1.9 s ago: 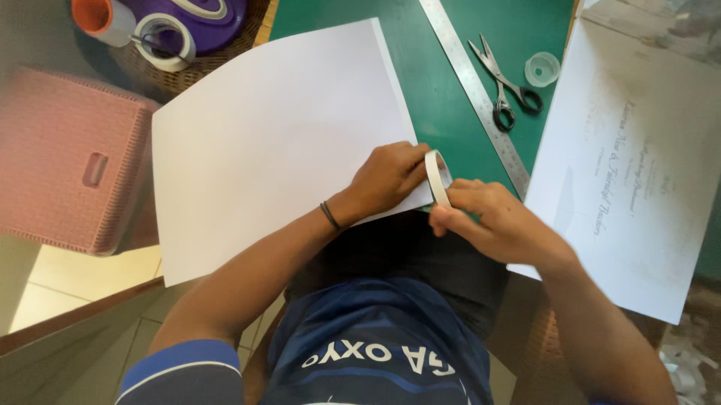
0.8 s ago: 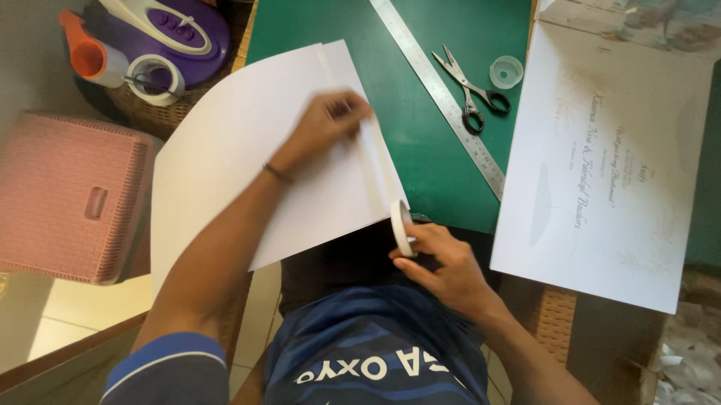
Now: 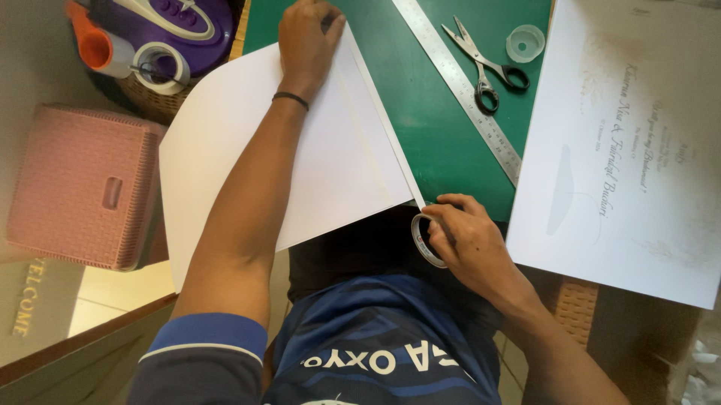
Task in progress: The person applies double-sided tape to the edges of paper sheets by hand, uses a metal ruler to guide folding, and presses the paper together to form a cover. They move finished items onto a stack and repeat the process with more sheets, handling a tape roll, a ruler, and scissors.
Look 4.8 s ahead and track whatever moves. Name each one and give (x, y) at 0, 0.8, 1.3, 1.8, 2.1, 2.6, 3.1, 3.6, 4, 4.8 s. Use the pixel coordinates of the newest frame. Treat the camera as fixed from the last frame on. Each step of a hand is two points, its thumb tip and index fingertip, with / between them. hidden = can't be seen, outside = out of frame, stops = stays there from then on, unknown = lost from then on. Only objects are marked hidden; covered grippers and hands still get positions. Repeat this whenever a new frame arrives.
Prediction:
white printed paper sheets: (300, 158) (300, 158) (300, 158) (300, 158) (300, 158) (300, 158) (300, 158) (279, 151) (279, 146) (298, 174)
white double-sided tape roll: (429, 240) (425, 230) (432, 225) (442, 201) (435, 201) (434, 221) (402, 194) (531, 34) stops
black-handled scissors: (482, 64) (482, 64) (482, 64) (493, 74) (464, 187) (494, 114) (474, 106) stops
left hand: (343, 16)/(338, 18) (368, 88)/(373, 70) (422, 200)/(425, 187) (422, 186)/(413, 193) (421, 182)/(410, 188) (418, 204)/(417, 196) (394, 196)/(382, 165) (383, 237)/(378, 172) (143, 125)/(173, 105) (108, 368)/(165, 333)
right hand: (436, 226)/(429, 212) (426, 231)/(420, 211) (465, 161)/(462, 148) (518, 126)/(510, 81) (514, 185)/(479, 162) (524, 140)/(530, 106) (442, 204)/(436, 198) (402, 166)/(398, 140) (436, 163)/(441, 143) (400, 185)/(390, 177)

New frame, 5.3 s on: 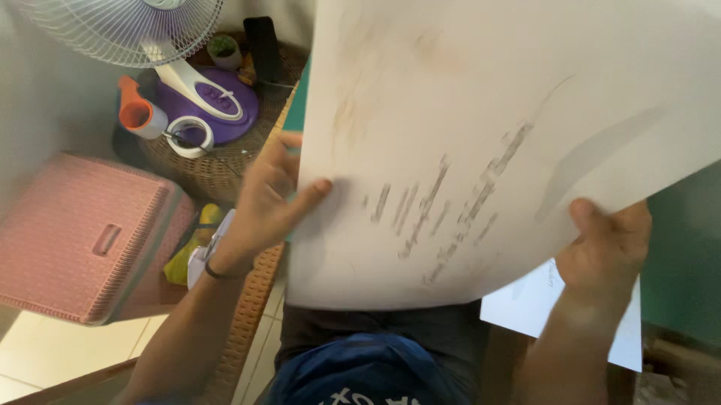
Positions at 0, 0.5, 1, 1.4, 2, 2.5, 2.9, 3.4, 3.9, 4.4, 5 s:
white printed paper sheets: (473, 146) (461, 237) (461, 276) (458, 278) (466, 253) (375, 238) (358, 248) (365, 244) (372, 237) (365, 238) (371, 239)
long metal ruler: (429, 154) (429, 154) (429, 154) (429, 154) (429, 154) (429, 154) (418, 100) (433, 118) stops
left hand: (326, 178)/(315, 136) (339, 186)/(318, 159) (284, 215)/(310, 216) (280, 190)/(304, 205) (314, 171)/(321, 164) (292, 88)/(286, 99) (292, 133)/(287, 133) (324, 135)/(322, 121) (335, 146)/(331, 131) (308, 154)/(294, 133) (322, 162)/(299, 136)
right hand: (566, 208)/(569, 181) (695, 265)/(686, 230) outside/(690, 288) outside/(705, 296) outside/(695, 288) (457, 90)/(463, 100) (406, 123)/(411, 114) (349, 133)/(341, 126) (347, 145)/(350, 136) (419, 142)/(426, 148) (303, 114)/(306, 114)

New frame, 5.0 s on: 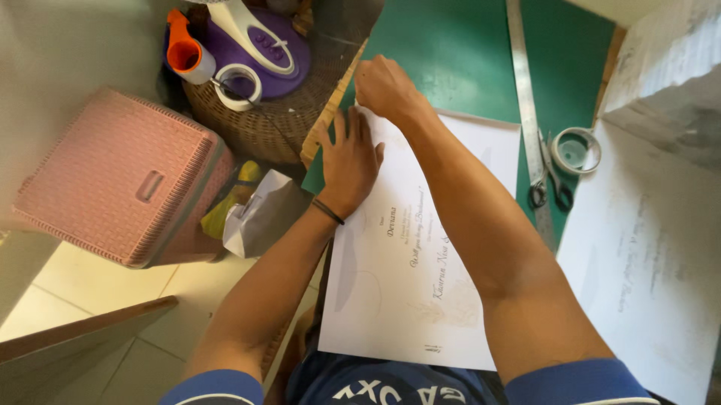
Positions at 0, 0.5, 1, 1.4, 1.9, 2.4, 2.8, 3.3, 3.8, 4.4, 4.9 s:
white printed paper sheets: (415, 234) (415, 229) (417, 231) (423, 230) (420, 228) (415, 230) (412, 242) (412, 236) (408, 237) (407, 219) (418, 226)
left hand: (381, 147)/(361, 113) (389, 147)/(362, 110) (389, 150)/(364, 110) (389, 147)/(365, 114) (386, 147)/(362, 117) (378, 138)/(357, 108) (380, 142)/(367, 107) (386, 142)/(371, 108) (377, 124)/(339, 80) (360, 120)/(356, 99) (364, 128)/(359, 114)
right hand: (364, 86)/(367, 86) (367, 89)/(369, 81) (368, 91)/(374, 90) (385, 87)/(383, 87) (689, 233)/(696, 220) (704, 248)/outside (397, 123)/(401, 114) (482, 129)/(494, 140) (435, 123)/(447, 96) (429, 322)/(407, 288) (427, 104)/(429, 86)

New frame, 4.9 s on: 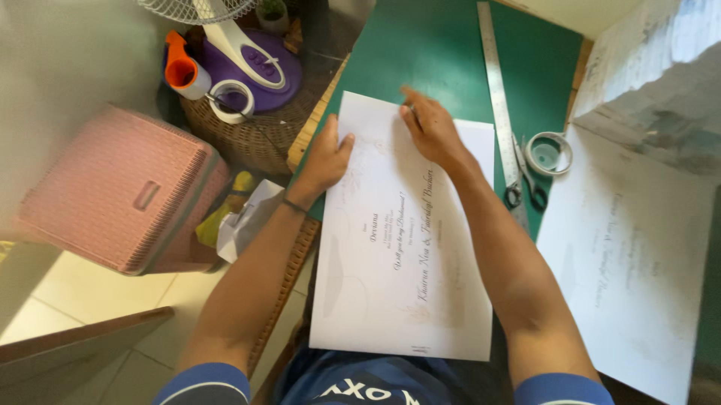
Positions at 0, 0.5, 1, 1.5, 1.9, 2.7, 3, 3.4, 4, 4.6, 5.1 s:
white printed paper sheets: (406, 227) (409, 232) (404, 240) (397, 235) (398, 230) (398, 230) (397, 228) (395, 227) (397, 232) (403, 230) (394, 236)
left hand: (352, 136)/(346, 123) (389, 121)/(386, 117) (348, 144)/(338, 118) (346, 150)/(334, 124) (358, 153)/(341, 125) (363, 154)/(341, 125) (364, 153)/(345, 129) (362, 154)/(338, 125) (358, 141)/(339, 125) (354, 138)/(353, 112) (366, 155)/(336, 123)
right hand: (409, 112)/(411, 96) (397, 129)/(395, 123) (457, 141)/(463, 142) (366, 149)/(355, 132) (344, 103)/(346, 98) (340, 108)/(344, 107) (353, 102)/(358, 105) (680, 258)/(683, 244) unknown

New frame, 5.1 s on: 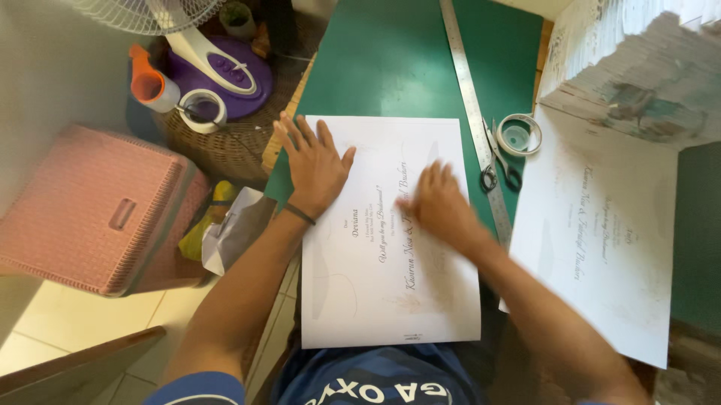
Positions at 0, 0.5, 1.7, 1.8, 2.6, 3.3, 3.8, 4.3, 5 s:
white printed paper sheets: (386, 228) (394, 224) (387, 144) (387, 144) (387, 144) (387, 144) (387, 148) (372, 156) (359, 156)
long metal ruler: (471, 107) (470, 114) (394, 151) (393, 152) (394, 154) (401, 159) (401, 170) (407, 168) (383, 141)
left hand: (352, 149)/(319, 119) (379, 350)/(417, 278) (391, 91)/(383, 60) (390, 90)/(381, 59) (391, 85)/(385, 60) (397, 168)/(389, 107) (398, 172)/(391, 110) (402, 173)/(397, 107) (393, 161)/(382, 103)
right hand: (403, 199)/(433, 171) (465, 268)/(482, 220) (392, 254)/(404, 227) (392, 253)/(404, 226) (395, 253)/(412, 210) (421, 255)/(435, 219) (520, 191)/(448, 190) (416, 42)/(400, 55) (403, 290)/(427, 241)

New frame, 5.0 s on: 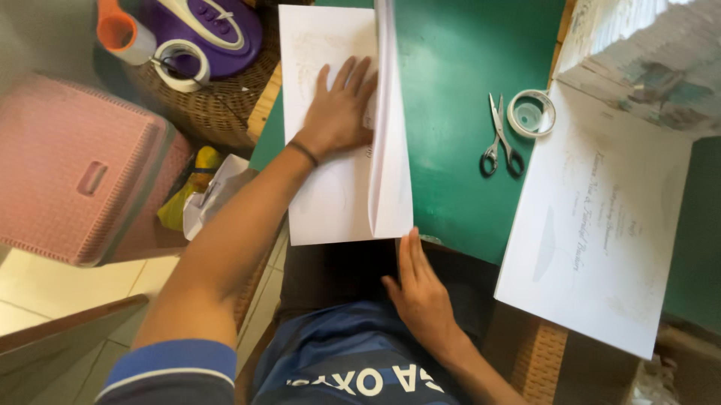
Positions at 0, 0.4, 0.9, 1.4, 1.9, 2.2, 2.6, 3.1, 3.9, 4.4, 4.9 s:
white printed paper sheets: (347, 129) (373, 122) (350, 124) (346, 129) (350, 130) (350, 130) (350, 130) (347, 128) (340, 163) (353, 128) (358, 130)
long metal ruler: (375, 113) (437, 126) (405, 118) (386, 134) (390, 144) (388, 139) (396, 139) (433, 121) (446, 107) (421, 133) (401, 137)
small clear plastic cap: (527, 117) (527, 117) (527, 117) (526, 114) hidden hidden hidden (505, 191) stops
left hand: (384, 136)/(375, 69) (381, 95)/(364, 62) (360, 64)/(349, 36) (400, 170)/(394, 106) (397, 198)/(390, 106) (396, 193)/(384, 103) (398, 195)/(393, 106) (398, 255)/(416, 186) (313, 35)/(286, 23) (364, 52)/(342, 15) (394, 63)/(368, 6)
right hand: (387, 277)/(416, 226) (487, 267)/(465, 242) (406, 241)/(415, 205) (516, 118)/(524, 112) (418, 83)/(405, 77) (394, 13)/(393, 14) (429, 283)/(428, 270) (394, 296)/(400, 283) (434, 276)/(437, 235) (437, 256)/(435, 209) (411, 245)/(423, 216)

